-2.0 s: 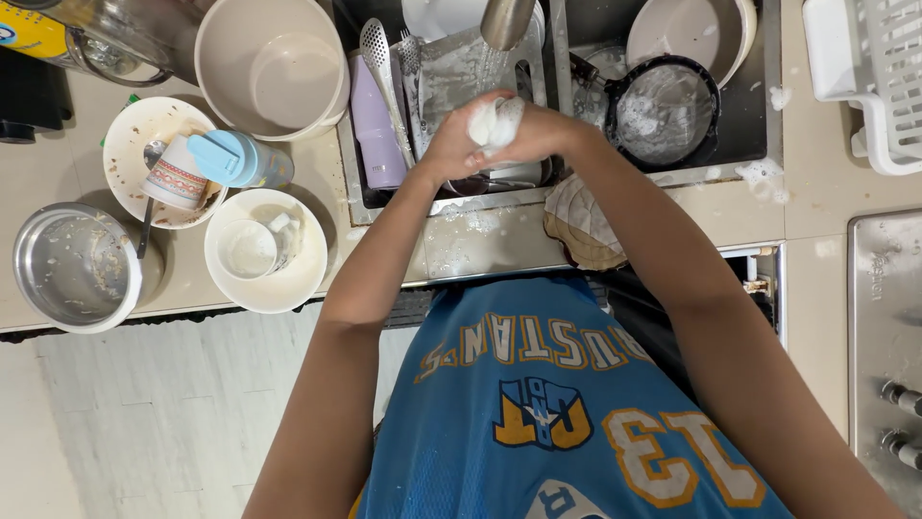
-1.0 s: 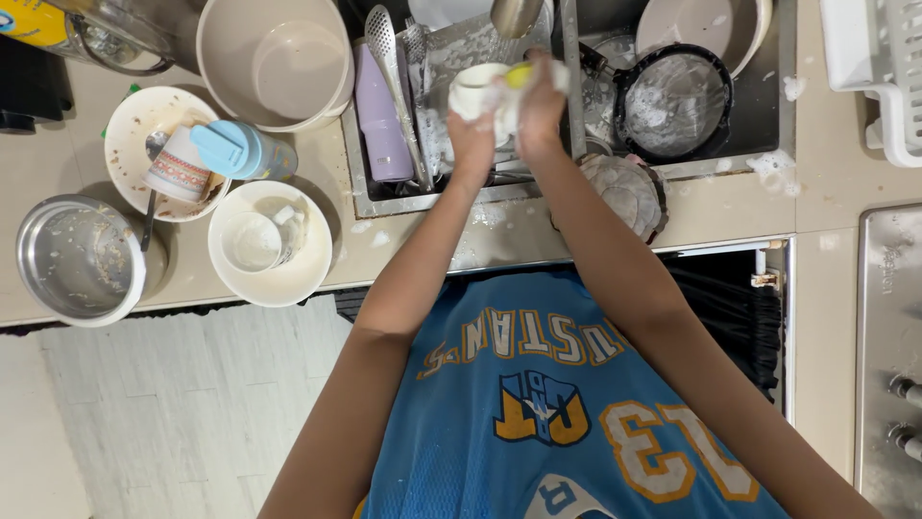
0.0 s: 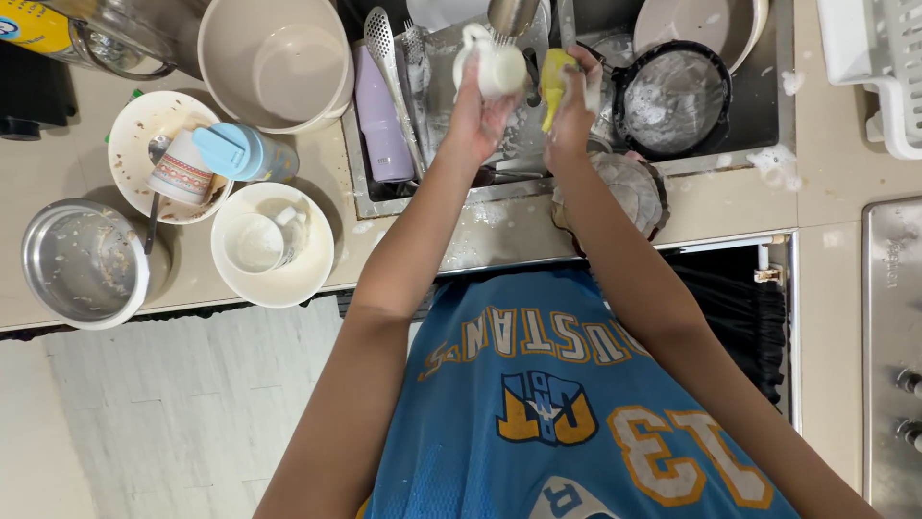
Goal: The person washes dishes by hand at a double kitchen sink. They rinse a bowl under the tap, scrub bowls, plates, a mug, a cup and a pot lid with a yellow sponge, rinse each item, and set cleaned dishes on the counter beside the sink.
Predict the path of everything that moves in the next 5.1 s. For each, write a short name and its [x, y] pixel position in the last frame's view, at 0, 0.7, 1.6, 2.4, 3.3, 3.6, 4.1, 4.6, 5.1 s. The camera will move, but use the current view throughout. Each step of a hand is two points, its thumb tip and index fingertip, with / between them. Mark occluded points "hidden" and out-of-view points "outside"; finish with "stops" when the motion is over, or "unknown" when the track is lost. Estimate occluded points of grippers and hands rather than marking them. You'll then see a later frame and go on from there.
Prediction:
small cream mug: [493, 68] [506, 77] [477, 69] [522, 96] [501, 82] [483, 132] [514, 116] [499, 127] [522, 119]
yellow sponge with green scouring side: [555, 84] [543, 93] [537, 84] [539, 125] [537, 50] [537, 81] [536, 121] [542, 128] [550, 137]
left hand: [469, 53]/[495, 57] [504, 107]/[500, 105] [457, 54]/[471, 51] [485, 82]/[497, 58] [477, 54]/[499, 56] [491, 92]/[504, 106] [530, 133]/[521, 101] [521, 76]/[538, 95] [538, 135]/[534, 111]
right hand: [560, 75]/[565, 57] [551, 56]/[549, 46] [544, 70]/[554, 56] [553, 55]/[549, 58] [545, 58]/[552, 31] [486, 195]/[480, 146] [523, 57]/[506, 85] [495, 136]/[503, 113] [549, 65]/[508, 94]

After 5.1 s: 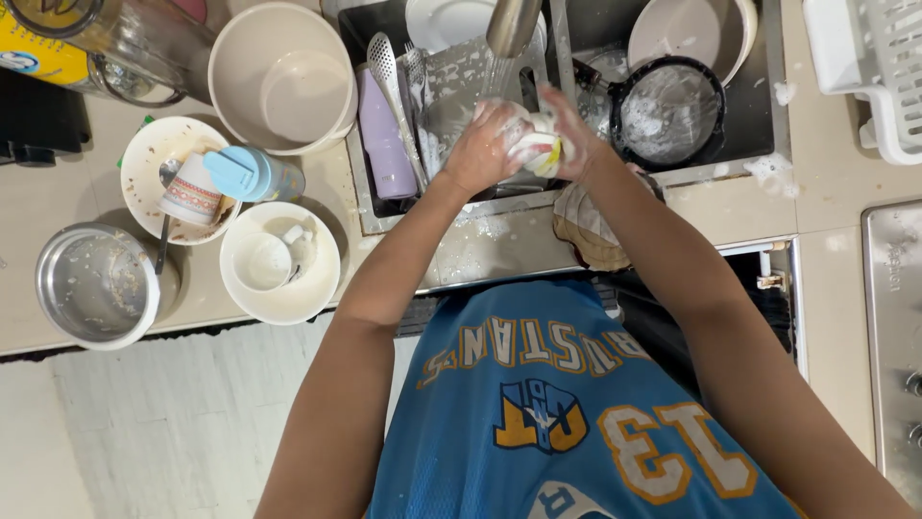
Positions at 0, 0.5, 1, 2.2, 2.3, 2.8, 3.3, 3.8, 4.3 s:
small cream mug: [521, 137] [520, 119] [502, 94] [499, 150] [490, 136] [486, 105] [537, 138] [532, 180] [457, 195]
yellow sponge with green scouring side: [549, 154] [556, 103] [544, 105] [526, 152] [524, 143] [515, 87] [571, 119] [550, 125] [498, 150]
left hand: [537, 153]/[532, 129] [518, 158]/[515, 142] [508, 131]/[497, 87] [501, 160]/[513, 154] [491, 163]/[504, 159] [459, 108]/[479, 96] [487, 114]/[496, 121] [534, 188]/[527, 156] [481, 208]/[453, 151]
right hand: [546, 86]/[507, 114] [569, 55]/[554, 79] [548, 96]/[540, 93] [482, 116]/[477, 134] [493, 95]/[491, 112] [526, 95]/[526, 76] [584, 104]/[566, 110] [551, 113]/[533, 122] [503, 126]/[497, 127]

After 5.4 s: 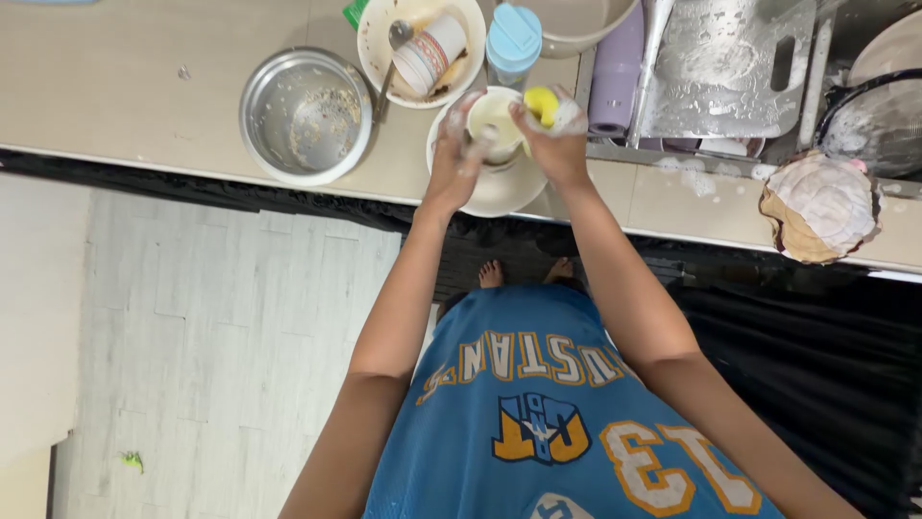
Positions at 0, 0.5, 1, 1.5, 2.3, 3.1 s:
small cream mug: [496, 125] [469, 131] stops
yellow sponge with green scouring side: [542, 105] [540, 108] [541, 110] [639, 98] [737, 96] [734, 55]
white mug with orange patterned band: [429, 53] [427, 72] [456, 51] [610, 82] [722, 20] [724, 43]
left hand: [493, 141]/[480, 96] [447, 100]/[438, 87] [446, 96]/[443, 85] [610, 146]/[599, 106] [709, 48]/[665, 43] [674, 92]/[666, 34]
right hand: [510, 105]/[523, 106] [518, 102]/[522, 104] [536, 83]/[531, 76] [624, 70]/[617, 78] [751, 79]/[748, 72] [746, 47]/[741, 40]

